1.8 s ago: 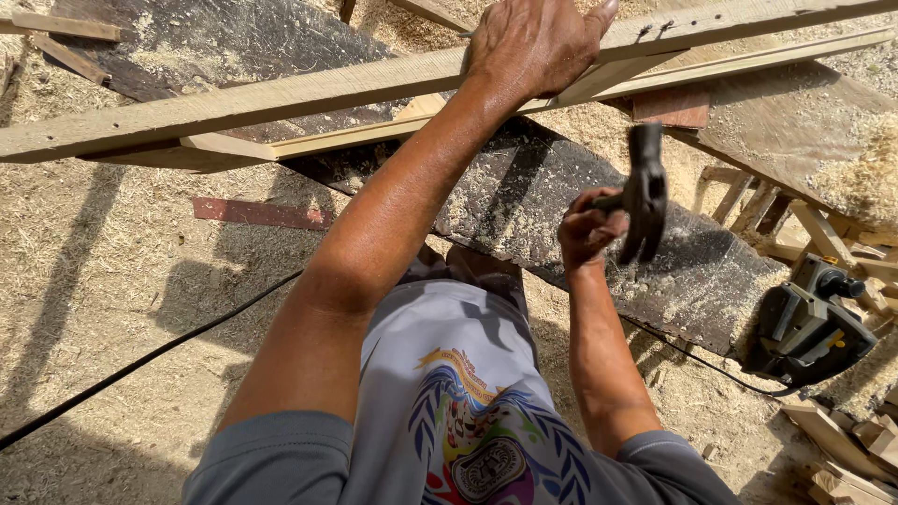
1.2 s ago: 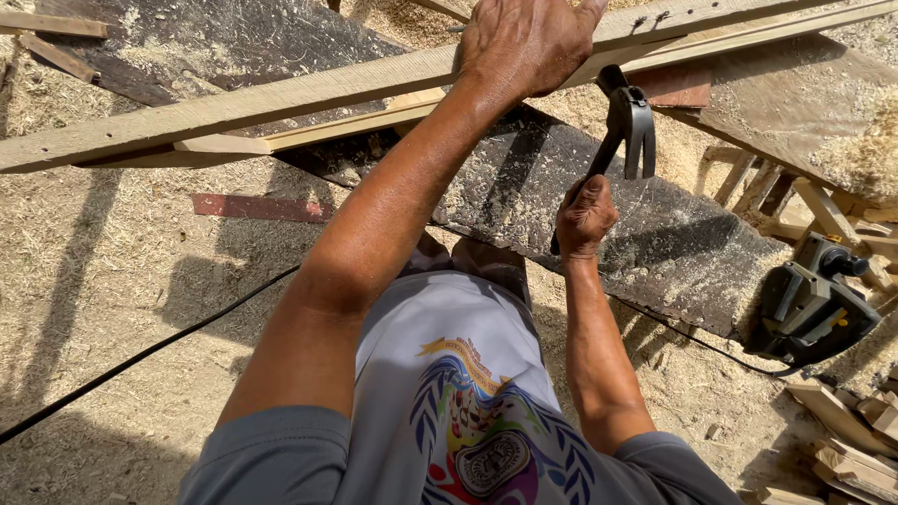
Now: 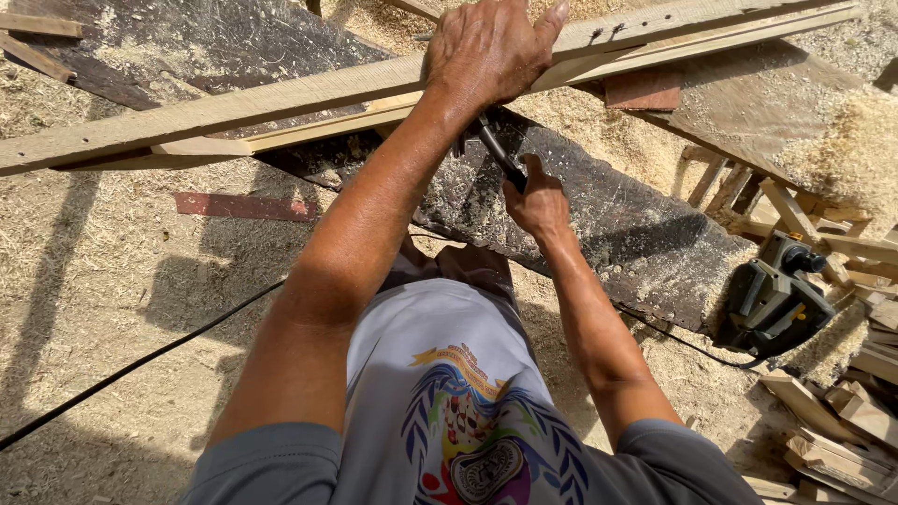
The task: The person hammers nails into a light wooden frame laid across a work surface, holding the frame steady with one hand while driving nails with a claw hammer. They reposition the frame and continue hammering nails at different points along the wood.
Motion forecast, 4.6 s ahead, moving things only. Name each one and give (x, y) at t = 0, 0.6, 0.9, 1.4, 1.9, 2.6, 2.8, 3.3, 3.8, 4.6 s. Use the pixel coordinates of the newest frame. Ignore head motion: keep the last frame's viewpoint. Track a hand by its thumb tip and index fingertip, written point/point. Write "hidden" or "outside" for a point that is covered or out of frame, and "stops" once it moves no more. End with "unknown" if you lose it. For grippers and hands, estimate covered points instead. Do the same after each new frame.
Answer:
black claw hammer: (500, 154) (544, 93) (536, 94) (526, 118) (536, 140) (514, 148) (530, 135) (551, 103) (538, 113) (524, 101)
left hand: (564, 7)/outside (597, 40)/outside (597, 41)/(535, 14) (597, 37)/(533, 30) (590, 41)/(528, 18) (591, 36)/outside (592, 36)/(528, 14) (599, 27)/outside (598, 34)/(527, 6) (590, 25)/outside
right hand: (511, 183)/(525, 166) (527, 97)/(545, 90) (523, 104)/(538, 74) (510, 113)/(528, 94) (505, 97)/(516, 110) (499, 157)/(521, 139) (517, 137)/(530, 123) (540, 116)/(542, 96) (543, 128)/(546, 98) (541, 109)/(553, 117)

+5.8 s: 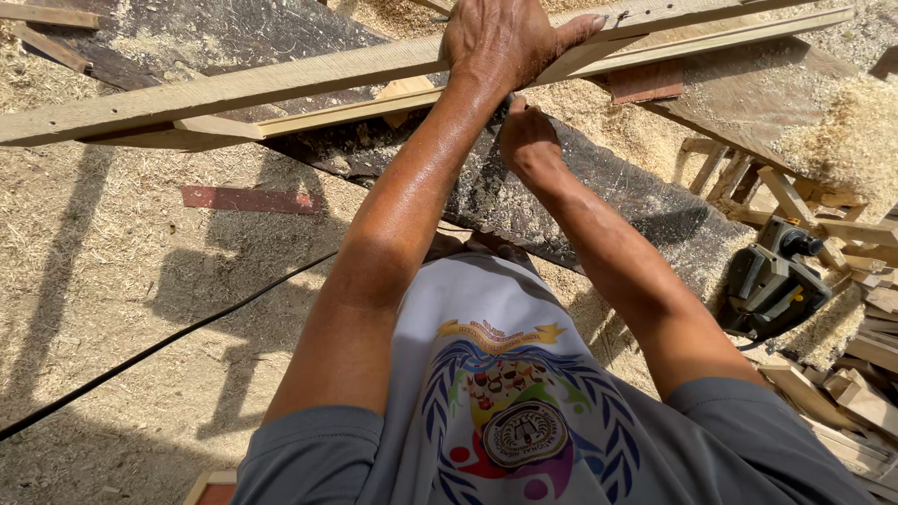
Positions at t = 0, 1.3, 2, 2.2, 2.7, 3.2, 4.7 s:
black claw hammer: (505, 107) (552, 124) (537, 118) (537, 115) (578, 140) (523, 145) (528, 97)
long light wooden frame: (418, 70) (419, 58) (419, 60) (422, 58) (419, 52) (423, 54) (421, 61)
left hand: (595, 29)/(525, 21) (584, 15)/outside (583, 19)/outside (591, 18)/outside (580, 10)/(536, 6) (596, 13)/outside (589, 23)/(521, 2)
right hand: (509, 120)/(516, 109) (536, 148)/(565, 124) (542, 123)/(529, 138) (542, 117)/(524, 147) (574, 161)/(549, 167) (520, 171)/(530, 184) (528, 125)/(536, 109)

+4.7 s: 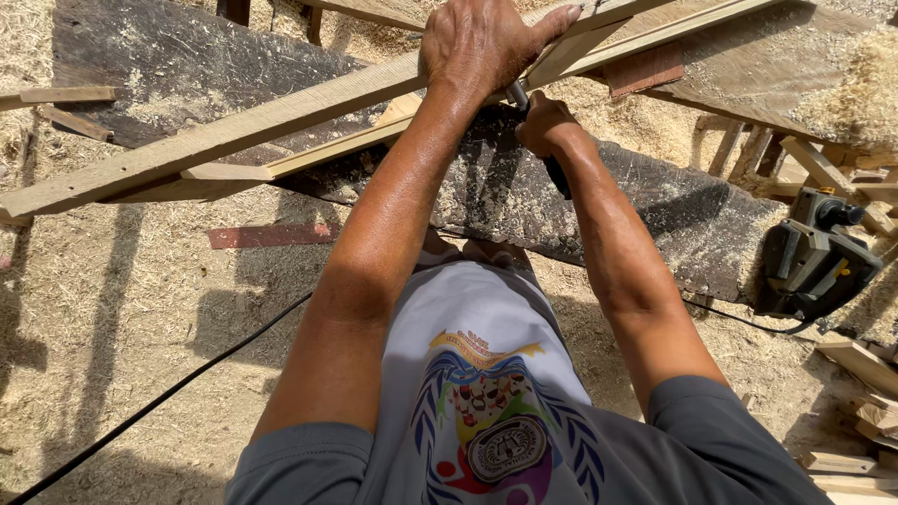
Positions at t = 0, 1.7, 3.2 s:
black claw hammer: (522, 104) (563, 157) (543, 135)
left hand: (570, 24)/(500, 15) (501, 52)/(476, 32) outside/(520, 28)
right hand: (525, 131)/(532, 114) (550, 194)/(559, 181) (538, 144)/(524, 171)

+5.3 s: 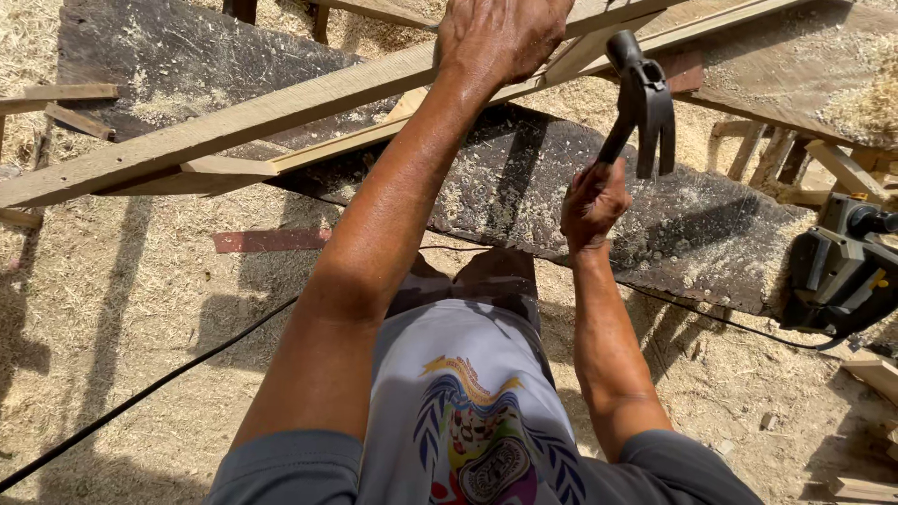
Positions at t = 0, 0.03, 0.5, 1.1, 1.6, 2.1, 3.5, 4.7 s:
black claw hammer: (622, 133) (631, 138) (572, 115) (551, 134) (536, 101) (554, 171) (577, 100) (563, 90)
right hand: (598, 163)/(584, 167) (607, 163)/(590, 167) (573, 131)/(562, 153) (545, 156)/(561, 146) (521, 116)/(542, 104) (558, 175)/(556, 183) (572, 108)/(563, 129) (558, 83)/(556, 111)

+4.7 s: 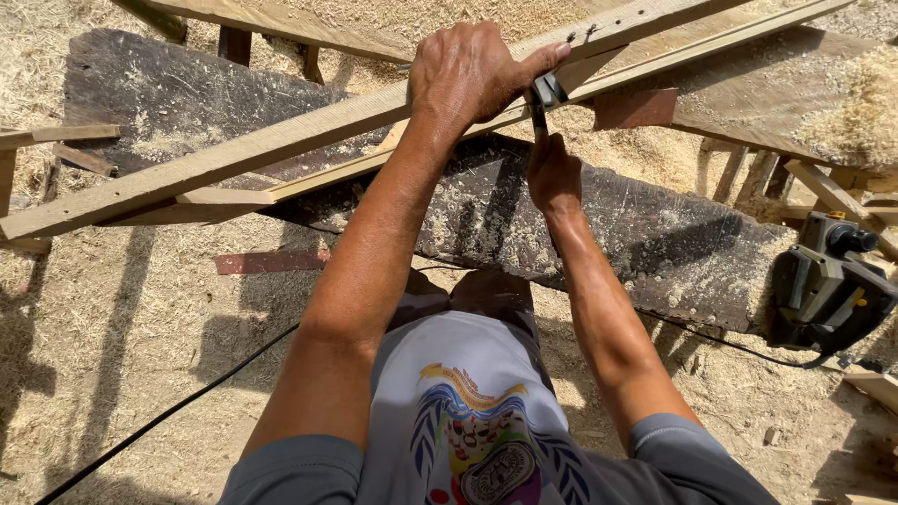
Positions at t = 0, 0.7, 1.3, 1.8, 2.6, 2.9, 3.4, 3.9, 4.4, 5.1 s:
black claw hammer: (540, 123) (772, 44) outside (619, 131) (556, 207) (543, 175) (155, 118) (110, 59) (140, 46) (167, 137)
long light wooden frame: (404, 112) (425, 94) (424, 90) (424, 91) (417, 64) (421, 63) (436, 86) (428, 95) (420, 98) (424, 90)
left hand: (558, 59)/(484, 76) (511, 66)/(466, 58) (478, 62)/(454, 57) (470, 65)/(451, 53) (476, 49)/(445, 32) (391, 39)/(384, 45) (363, 90)/(309, 57) (351, 49)/(316, 40) (301, 50)/(308, 35) (323, 58)/(332, 60)
right hand: (535, 118)/(536, 143) (767, 102)/(724, 137) outside/(733, 52) (617, 158)/(626, 173) (557, 214)/(571, 198) (551, 182)/(560, 202) (194, 135)/(259, 149) (133, 107)/(175, 112) (173, 115)/(221, 121) (194, 142)/(260, 144)

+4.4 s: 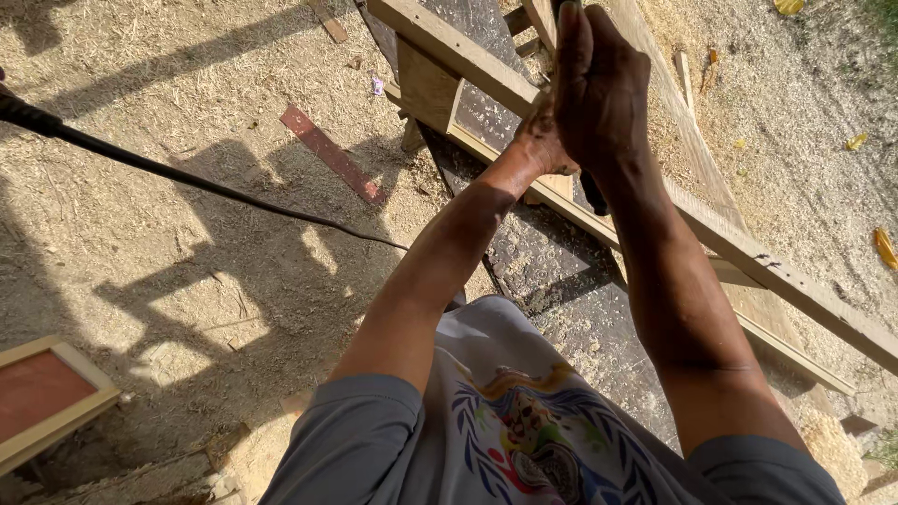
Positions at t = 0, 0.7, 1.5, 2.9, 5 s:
black claw hammer: (564, 11) (492, 57) (608, 341) (784, 482) (682, 246)
long light wooden frame: (624, 194) (626, 190) (586, 203) (618, 222) (563, 201)
left hand: (607, 101)/(598, 89) (601, 113)/(591, 115) (624, 234)/(642, 202) (632, 222)/(641, 228) (553, 105)/(521, 106)
right hand: (532, 60)/(530, 84) (509, 80)/(526, 118) (600, 348)/(600, 352) outside/(873, 504) (682, 125)/(670, 168)

